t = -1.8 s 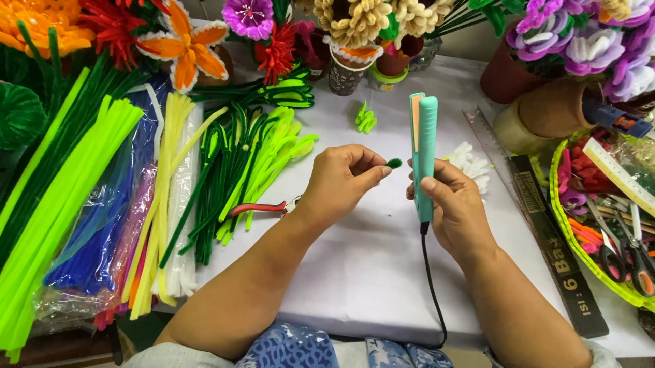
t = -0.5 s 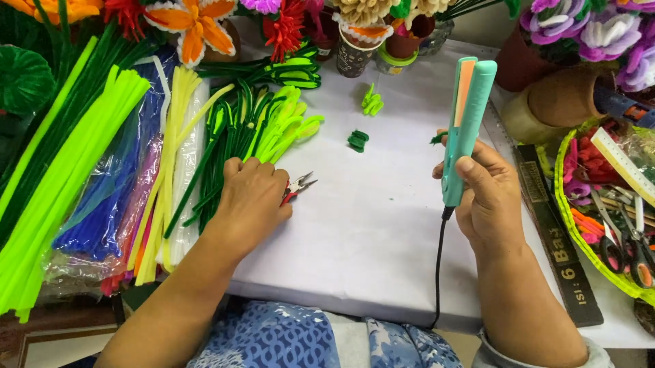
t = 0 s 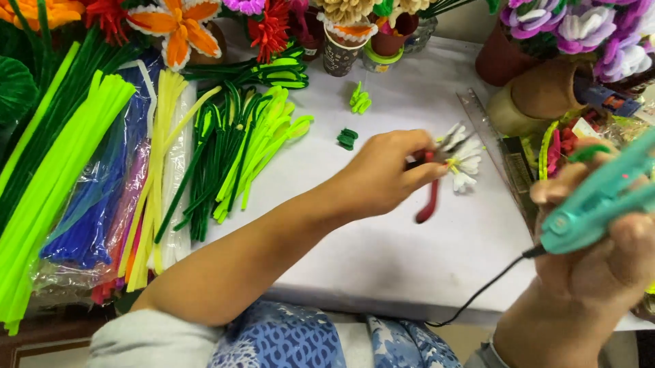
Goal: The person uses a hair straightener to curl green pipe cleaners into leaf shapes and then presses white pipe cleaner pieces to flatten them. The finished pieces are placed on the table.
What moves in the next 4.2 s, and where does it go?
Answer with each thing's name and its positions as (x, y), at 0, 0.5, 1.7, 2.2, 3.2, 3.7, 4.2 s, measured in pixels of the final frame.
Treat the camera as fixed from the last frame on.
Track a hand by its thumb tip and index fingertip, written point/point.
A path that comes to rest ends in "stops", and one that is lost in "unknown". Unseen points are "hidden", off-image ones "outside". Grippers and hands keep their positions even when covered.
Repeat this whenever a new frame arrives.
teal hair straightener: (606, 194) outside (403, 115) (401, 136) (385, 146) (385, 148) (391, 149)
red-handled pliers: (431, 169) (633, 199) (601, 171) stops
dark green pipe cleaner leaf: (588, 153) hidden (386, 125) (387, 140) (367, 117) (370, 119) (372, 122)
left hand: (443, 170)/(430, 170) (627, 195)/(612, 189) (388, 133)/(383, 130) (384, 142)/(386, 142) (361, 118)/(365, 120) (366, 122)/(368, 129) (361, 119)/(367, 129)
right hand: (623, 225)/(597, 164) outside (404, 135)/(396, 123) (401, 156)/(393, 144) (384, 167)/(382, 152) (383, 166)/(381, 156) (389, 165)/(386, 157)

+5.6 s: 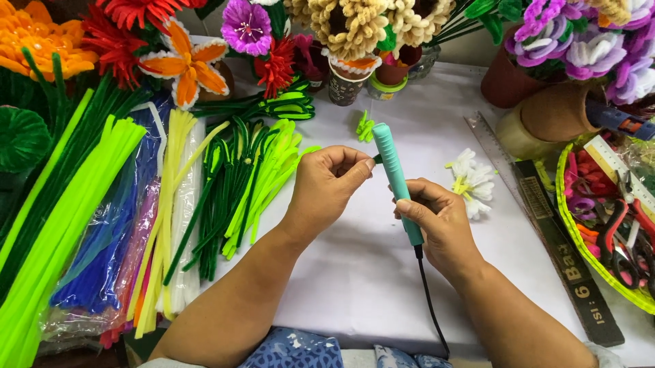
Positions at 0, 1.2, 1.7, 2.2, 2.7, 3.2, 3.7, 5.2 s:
teal hair straightener: (397, 183) (392, 187) (395, 189) (401, 184) (429, 159) (469, 144) (532, 132) (502, 137)
dark green pipe cleaner leaf: (378, 159) hidden hidden (376, 157) (368, 157) (358, 165) hidden hidden
small pile of dark green leaves: (358, 168) (358, 168) (358, 168) (358, 168) (358, 168) (358, 168) (395, 165) (388, 161)
bunch of white pipe cleaner flowers: (469, 183) (469, 183) (469, 183) (469, 183) (469, 183) (469, 183) (469, 183) (377, 206)
left hand: (372, 164)/(373, 165) (371, 164)/(373, 164) (370, 166)/(372, 168) (368, 163)/(369, 165) (355, 162)/(356, 166) (344, 185)/(340, 152) (381, 171)/(382, 168) (349, 216)/(366, 215)
right hand: (396, 203)/(392, 192) (393, 207)/(389, 197) (394, 207)/(392, 198) (402, 203)/(397, 196) (426, 177)/(419, 172) (467, 162)/(460, 156) (529, 158)/(513, 146) (504, 155)/(491, 150)

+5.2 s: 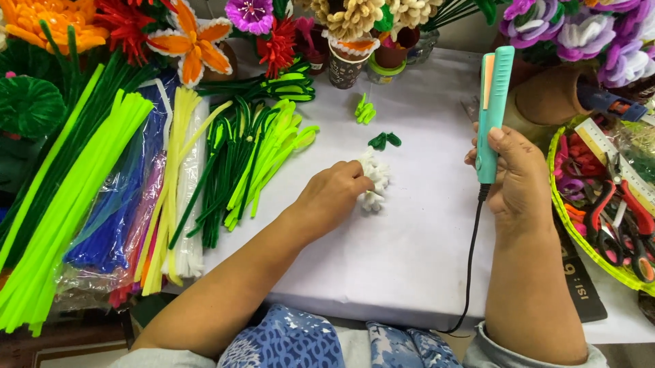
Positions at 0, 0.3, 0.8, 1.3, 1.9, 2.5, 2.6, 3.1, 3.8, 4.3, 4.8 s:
teal hair straightener: (492, 114) (495, 114) (464, 127) (411, 151) (401, 156) (403, 158) (404, 157) (402, 158) (402, 160) (398, 163) (395, 171)
single white pipe cleaner flower: hidden hidden (390, 105) (379, 124) (376, 128) (380, 127) (380, 128) (380, 128) (379, 128) (374, 131) (374, 141)
left hand: (346, 192)/(362, 191) (360, 191)/(358, 193) (383, 122)/(382, 117) (373, 136)/(372, 130) (371, 137)/(372, 137) (370, 137)/(371, 136) (370, 136)/(373, 137) (368, 139)/(373, 141) (369, 140)/(372, 139) (362, 134)/(369, 149) (356, 144)/(361, 154)
right hand: (493, 131)/(482, 127) (495, 131)/(482, 128) (453, 154)/(463, 137) (409, 170)/(429, 146) (402, 174)/(415, 151) (407, 171)/(416, 154) (407, 171)/(416, 153) (404, 173)/(414, 155) (404, 175)/(414, 157) (401, 179)/(412, 161) (399, 179)/(411, 163)

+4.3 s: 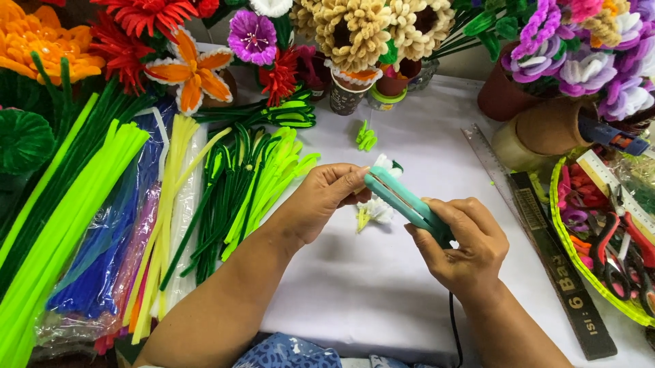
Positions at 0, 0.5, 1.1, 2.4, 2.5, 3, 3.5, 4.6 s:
teal hair straightener: (407, 203) (405, 213) (405, 213) (427, 193) (425, 193) (414, 202) (408, 208) (416, 208)
single white pipe cleaner flower: (381, 168) (381, 177) (379, 176) (374, 175) (375, 179) (376, 188) (374, 195) (379, 181)
left hand: (369, 171)/(375, 185) (362, 180)/(366, 190) (362, 180)/(368, 191) (360, 177)/(363, 179) (363, 179)/(366, 181) (368, 186)/(372, 189) (370, 191)/(372, 196) (380, 186)/(379, 172)
right hand: (410, 219)/(422, 202) (409, 220)/(423, 205) (412, 221)/(424, 206) (425, 221)/(433, 195) (424, 221)/(430, 195) (418, 233)/(420, 206) (414, 236)/(414, 213) (421, 229)/(419, 210)

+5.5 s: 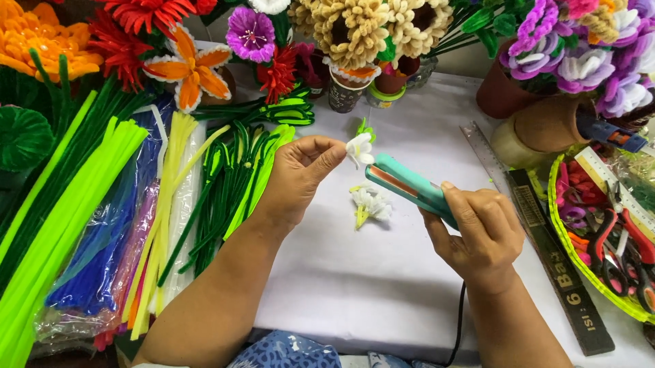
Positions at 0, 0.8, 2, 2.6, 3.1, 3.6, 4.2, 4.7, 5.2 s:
single white pipe cleaner flower: (359, 149) (366, 156) (361, 148) (368, 153) (365, 156) (359, 149) (365, 156) stops
left hand: (349, 148)/(350, 149) (359, 158)/(358, 159) (351, 149)/(352, 146) (361, 158)/(360, 157) (357, 161)/(355, 152) (348, 150)/(348, 149) (355, 160)/(352, 161) (355, 162)/(355, 157) (357, 165)/(356, 156)
right hand: (428, 195)/(443, 184) (427, 197)/(435, 186) (424, 199)/(432, 186) (423, 204)/(430, 190) stops

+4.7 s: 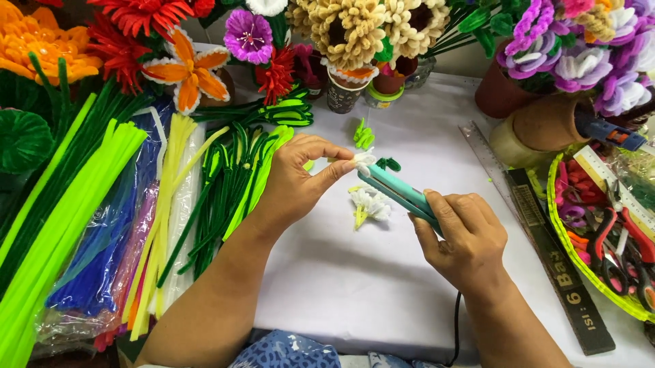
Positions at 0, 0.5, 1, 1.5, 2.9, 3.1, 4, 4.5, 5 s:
teal hair straightener: (403, 196) (404, 195) (403, 196) (405, 195) (401, 199) (402, 199) (402, 197) (402, 199) (422, 191)
single white pipe cleaner flower: (363, 162) (364, 159) (362, 162) (355, 152) (360, 164) (361, 164) (353, 150) (361, 161) (346, 154)
left hand: (353, 162)/(352, 157) (354, 165)/(353, 156) (354, 164)/(353, 158) (344, 155)/(343, 150) (353, 171)/(351, 159) (353, 170)/(351, 156) (342, 153)/(343, 154) (350, 163)/(351, 164) (337, 151)/(343, 152)
right hand: (420, 208)/(425, 192) (420, 207)/(425, 191) (419, 209)/(424, 192) (419, 207)/(430, 190) (419, 211)/(423, 196) (419, 210)/(423, 197) (416, 207)/(428, 191) (417, 210)/(424, 195) (425, 208)/(441, 186)

